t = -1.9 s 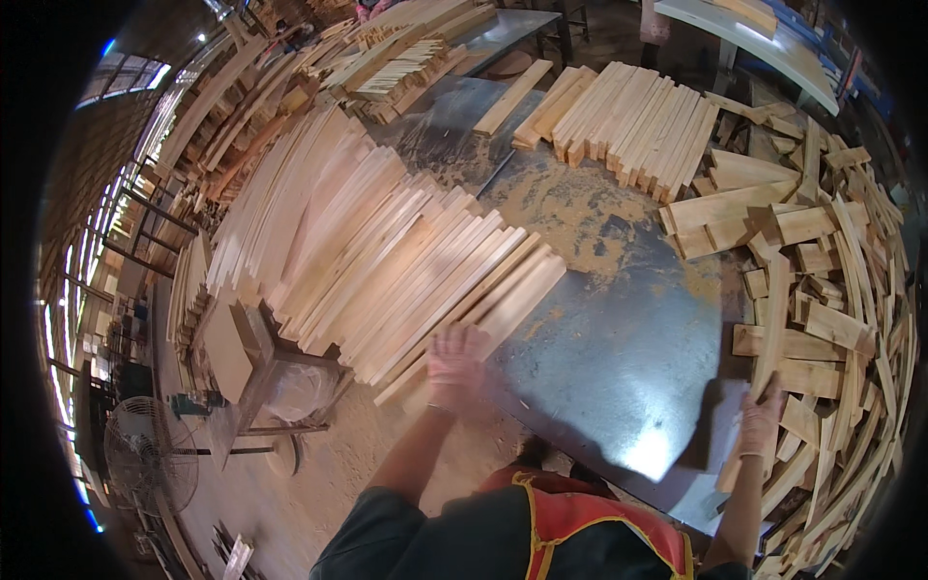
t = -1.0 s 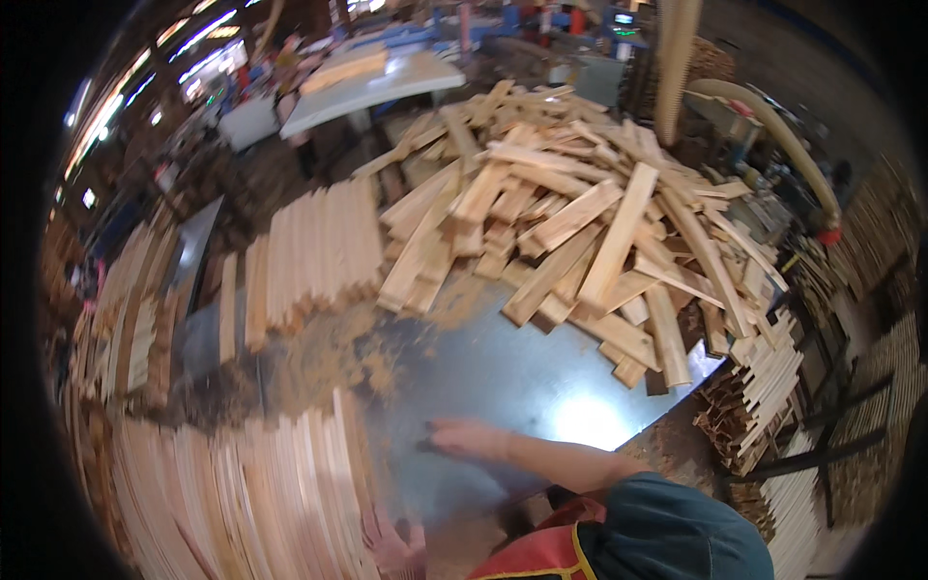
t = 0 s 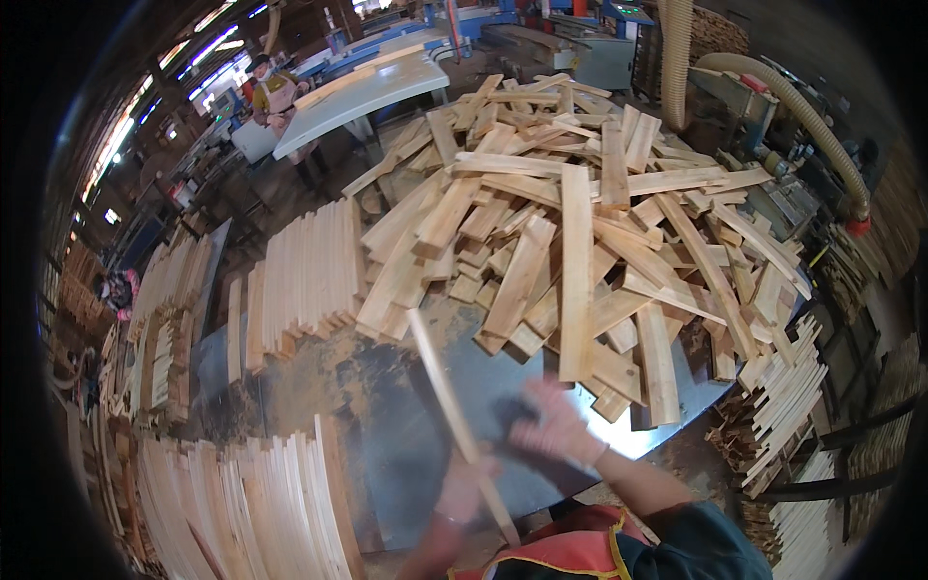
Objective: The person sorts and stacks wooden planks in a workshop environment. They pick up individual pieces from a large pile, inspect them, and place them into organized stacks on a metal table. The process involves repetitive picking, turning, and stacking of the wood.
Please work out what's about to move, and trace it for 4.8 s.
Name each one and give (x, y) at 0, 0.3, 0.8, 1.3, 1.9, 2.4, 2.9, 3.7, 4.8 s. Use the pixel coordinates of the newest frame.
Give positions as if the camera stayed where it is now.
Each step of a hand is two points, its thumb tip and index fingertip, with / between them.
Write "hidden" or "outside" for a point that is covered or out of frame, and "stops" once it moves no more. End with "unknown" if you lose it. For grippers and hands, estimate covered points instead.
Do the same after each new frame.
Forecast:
light wooden plank: (461, 428) (373, 488) (345, 497) (345, 497) hidden hidden hidden hidden hidden
long pale wooden plank: (577, 271) (578, 281) (439, 471) (439, 470) (343, 501) (355, 493) (355, 493) hidden hidden
wide tan wooden plank: hidden hidden hidden (622, 228) (622, 228) (630, 237) (545, 346) (354, 496) (370, 497)
honey-colored wooden plank: hidden hidden (572, 295) (572, 295) (572, 295) (572, 295) (506, 476) (331, 500) hidden
long tan wooden plank: (710, 271) (710, 271) (710, 271) (707, 266) (702, 289) (702, 289) (702, 289) (702, 289) (501, 412)
left hand: (489, 461)/(482, 445) (392, 502)/(376, 489) (421, 512)/(391, 487) (447, 495)/(427, 470) (366, 527)/(338, 508) (444, 525)/(428, 501) (503, 475)/(465, 432) (396, 550)/(366, 538) (525, 468)/(527, 461)
right hand: (527, 416)/(542, 378) (563, 357)/(592, 323) (645, 361)/(672, 329) (717, 314)/(723, 294) (550, 416)/(549, 404) (619, 250)/(608, 258) (528, 414)/(529, 396) (367, 516)/(373, 487) (649, 339)/(663, 321)

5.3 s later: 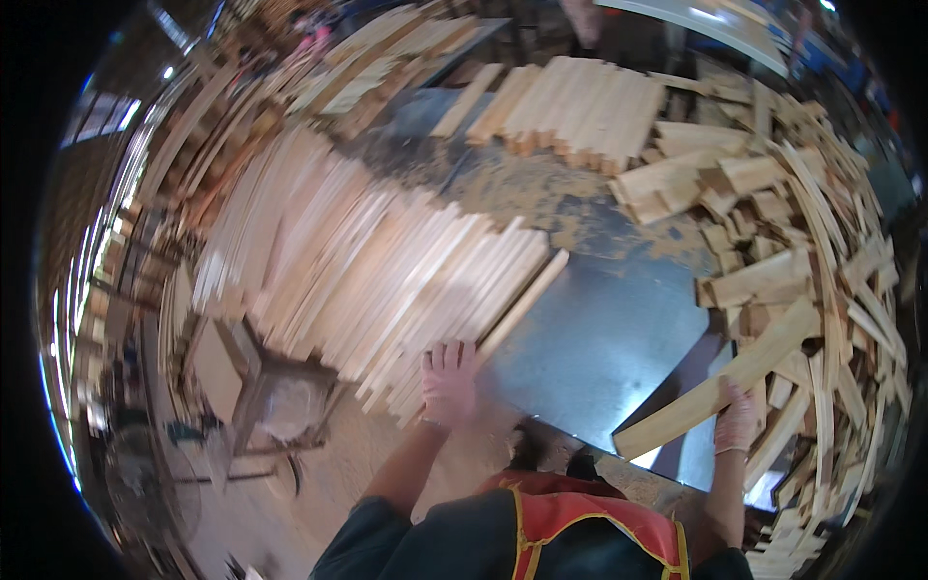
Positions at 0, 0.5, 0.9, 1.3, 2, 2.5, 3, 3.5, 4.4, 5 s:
yellowish wooden plank: (721, 386) (492, 343) hidden hidden hidden hidden hidden hidden hidden hidden
bundle of wooden planks: (457, 312) (455, 324) (508, 339) (510, 331) (531, 256) (477, 331) (445, 318) (493, 328) (550, 125) (571, 100)
left hand: (475, 378)/(469, 346) (363, 383)/(378, 380) (432, 398)/(434, 391) (500, 324)/(481, 320) (463, 281)/(455, 219) (410, 358)/(418, 333) (341, 357)/(361, 355) (419, 359)/(407, 346) (497, 165)/(497, 142) (489, 154)/(481, 135)
right hand: (732, 381)/(738, 368) (496, 349)/(500, 342) (538, 331)/(553, 320) (534, 322)/(564, 317) (543, 286)/(586, 235) (523, 384)/(536, 357) (481, 364)/(498, 343) (548, 349)/(573, 344) (592, 152)/(603, 152) (616, 182)/(633, 152)

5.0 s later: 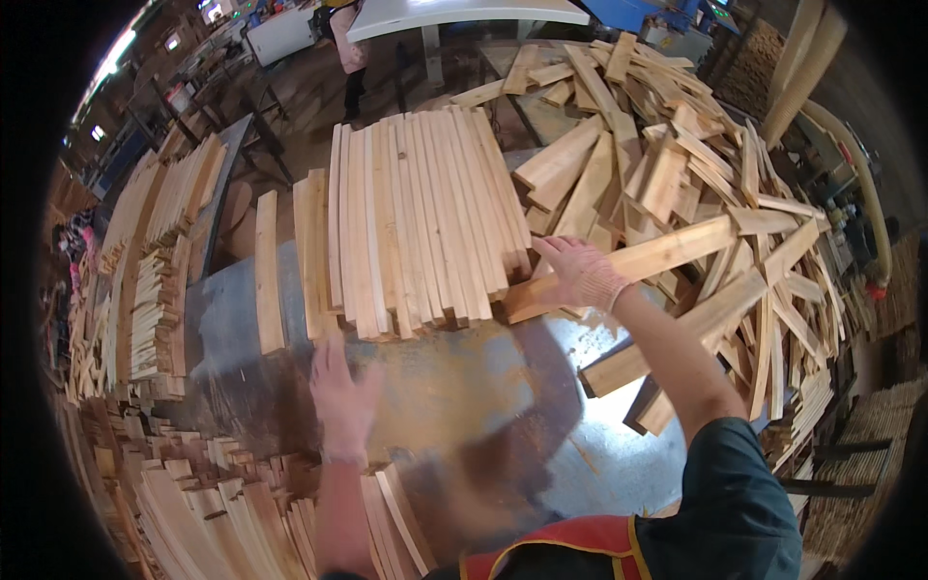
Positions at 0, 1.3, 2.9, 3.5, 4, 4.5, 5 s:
tan wooden plank: (626, 267) (613, 346) hidden hidden hidden hidden hidden
light wooden plank: hidden hidden (501, 510) (468, 445) (446, 507) (431, 524) (424, 533)
knotty yellowish plank: hidden hidden (685, 393) (520, 468) (520, 490) (449, 547) (450, 557)
knotty tan plank: hidden hidden (639, 459) outside outside outside outside
golden wooden plank: hidden hidden outside outside outside outside (625, 558)
grayish wooden plank: hidden hidden hidden (677, 510) (677, 510) (677, 510) (664, 417)
left hand: (374, 361)/(341, 336) (448, 571)/(415, 560) (510, 560)/(488, 535) (489, 503)/(469, 488) (470, 568)/(462, 572) (468, 578)/(430, 565) (536, 513)/(502, 483)
right hand: (540, 292)/(534, 237) (690, 344)/(681, 344) (681, 463)/(666, 435) (575, 507)/(585, 462) (539, 534)/(532, 495) (480, 576)/(468, 563) (651, 379)/(649, 376)

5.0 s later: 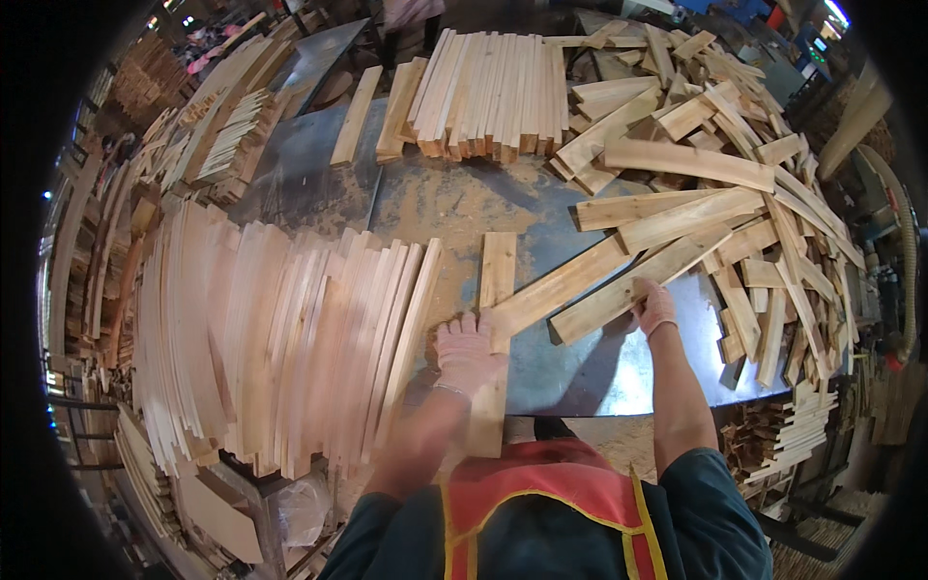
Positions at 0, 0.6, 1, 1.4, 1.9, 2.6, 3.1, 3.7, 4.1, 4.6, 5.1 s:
knotty tan plank: (493, 344) (456, 341) (398, 344) hidden hidden hidden hidden hidden hidden hidden hidden
golden wooden plank: (558, 287) (473, 349) (421, 343) (430, 325) (421, 351) hidden hidden hidden hidden hidden hidden
grayish wooden plank: (642, 284) (570, 343) (440, 340) (440, 329) (434, 353) hidden hidden hidden hidden hidden hidden
pale wooden plank: (692, 219) (692, 219) (692, 219) (671, 222) (565, 368) (423, 358) hidden hidden hidden hidden hidden
knotty brown plank: (648, 207) (648, 207) (648, 207) (649, 208) (626, 327) (580, 374) (443, 349) (438, 355) hidden hidden hidden
smooth light plank: hidden hidden hidden hidden (662, 247) (593, 296) (502, 351) (454, 349) (454, 349) hidden hidden
tan wooden plank: hidden hidden hidden hidden hidden (586, 400) (586, 400) (584, 409) (516, 358) (451, 342) (446, 332)
light brown plank: hidden hidden hidden hidden hidden (719, 202) (719, 202) (698, 214) (691, 228) (578, 288) (464, 334)
left hand: (503, 357)/(482, 314) (476, 435)/(443, 399) (452, 439)/(421, 403) (420, 402)/(397, 380) (510, 404)/(482, 365) (530, 433)/(521, 417) (438, 450)/(427, 435) (576, 446)/(586, 410) (512, 404)/(507, 371) (478, 401)/(453, 373) (458, 395)/(441, 365)
right hand: (643, 275)/(643, 278) (574, 352)/(574, 344) (447, 388)/(448, 374) (613, 236)/(611, 199) (597, 291)/(575, 264) (609, 298)/(591, 293) (508, 329)/(503, 321) (659, 236)/(665, 199) (670, 250)/(665, 211) (561, 299)/(563, 251) (589, 279)/(598, 237)

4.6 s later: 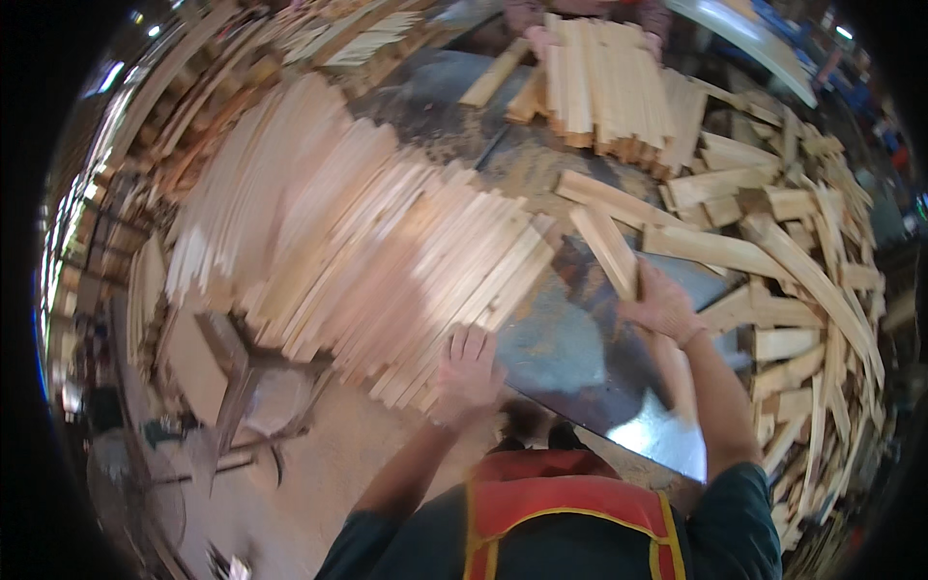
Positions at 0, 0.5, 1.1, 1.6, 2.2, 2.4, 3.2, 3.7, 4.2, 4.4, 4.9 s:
light brown plank: (641, 302) (516, 302) (518, 325) (518, 325) hidden hidden hidden hidden hidden hidden hidden
golden wooden plank: hidden (737, 314) (681, 347) (590, 299) (532, 316) (531, 304) (529, 318) hidden hidden hidden hidden
yellowish wooden plank: hidden (706, 251) (731, 251) (666, 313) (545, 317) (521, 310) (507, 326) (507, 326) (507, 326) (507, 326) hidden
pale yellow plank: hidden hidden hidden (790, 292) (790, 292) (790, 292) (759, 306) (730, 346) (685, 356) (668, 321) (512, 301)
orange-grained plank: hidden hidden hidden hidden hidden hidden (756, 271) (694, 324) (662, 363) (662, 363) (660, 346)
left hand: (501, 369)/(491, 332) (483, 357)/(481, 321) (610, 405)/(609, 350) (568, 370)/(542, 340) (489, 407)/(485, 372) (481, 378)/(465, 339) (599, 415)/(606, 371) (611, 421)/(611, 377) (590, 423)/(588, 380) (622, 424)/(613, 375) (498, 368)/(489, 338)
right hand: (620, 307)/(638, 266) (650, 302)/(673, 268) (684, 298)/(686, 263) (652, 344)/(659, 319) (525, 349)/(557, 336) (522, 363)/(527, 335) (759, 294)/(760, 256) (693, 344)/(718, 308) (681, 388)/(704, 350) (670, 372)/(697, 332) (656, 372)/(668, 334)

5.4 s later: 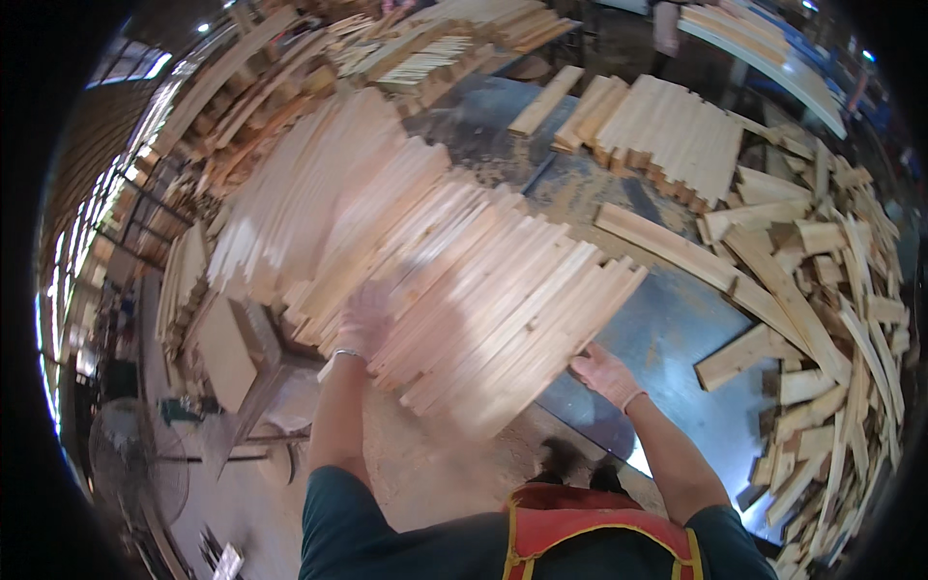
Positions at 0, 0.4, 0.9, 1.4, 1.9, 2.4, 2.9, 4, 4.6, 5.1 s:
orange-grained plank: (568, 348) (608, 340) (608, 340) hidden hidden hidden hidden hidden hidden hidden
pale wooden plank: (790, 297) (790, 297) (776, 317) (658, 352) (575, 351) (560, 363) (560, 363) hidden hidden hidden
knotty tan plank: hidden (759, 264) (755, 271) (697, 352) (697, 352) (677, 363) (632, 375) (555, 364) hidden hidden
tan wooden plank: hidden (791, 324) (796, 330) (801, 336) (801, 336) (801, 338) (645, 392) (565, 376) hidden hidden
short pale plank: hidden hidden hidden hidden hidden hidden hidden (616, 428) (555, 402) (574, 375)
light wooden plank: hidden hidden hidden hidden hidden (869, 345) (869, 345) (865, 337) (804, 339) (623, 393)
left hand: (387, 316)/(383, 280) (489, 392)/(484, 355) (605, 461)/(612, 423) (650, 452)/(651, 417) (526, 410)/(522, 373) (639, 433)/(637, 388) (586, 481)/(590, 438) (621, 451)/(607, 426) (564, 412)/(564, 375) (575, 428)/(569, 384)
right hand: (571, 359)/(576, 356) (760, 327)/(779, 300) (777, 342)/(786, 296) (646, 405)/(643, 381) (580, 378)/(577, 368) (772, 347)/(780, 315) (637, 383)/(635, 384) (821, 343)/(836, 305) (790, 333)/(793, 299) (614, 349)/(620, 343)

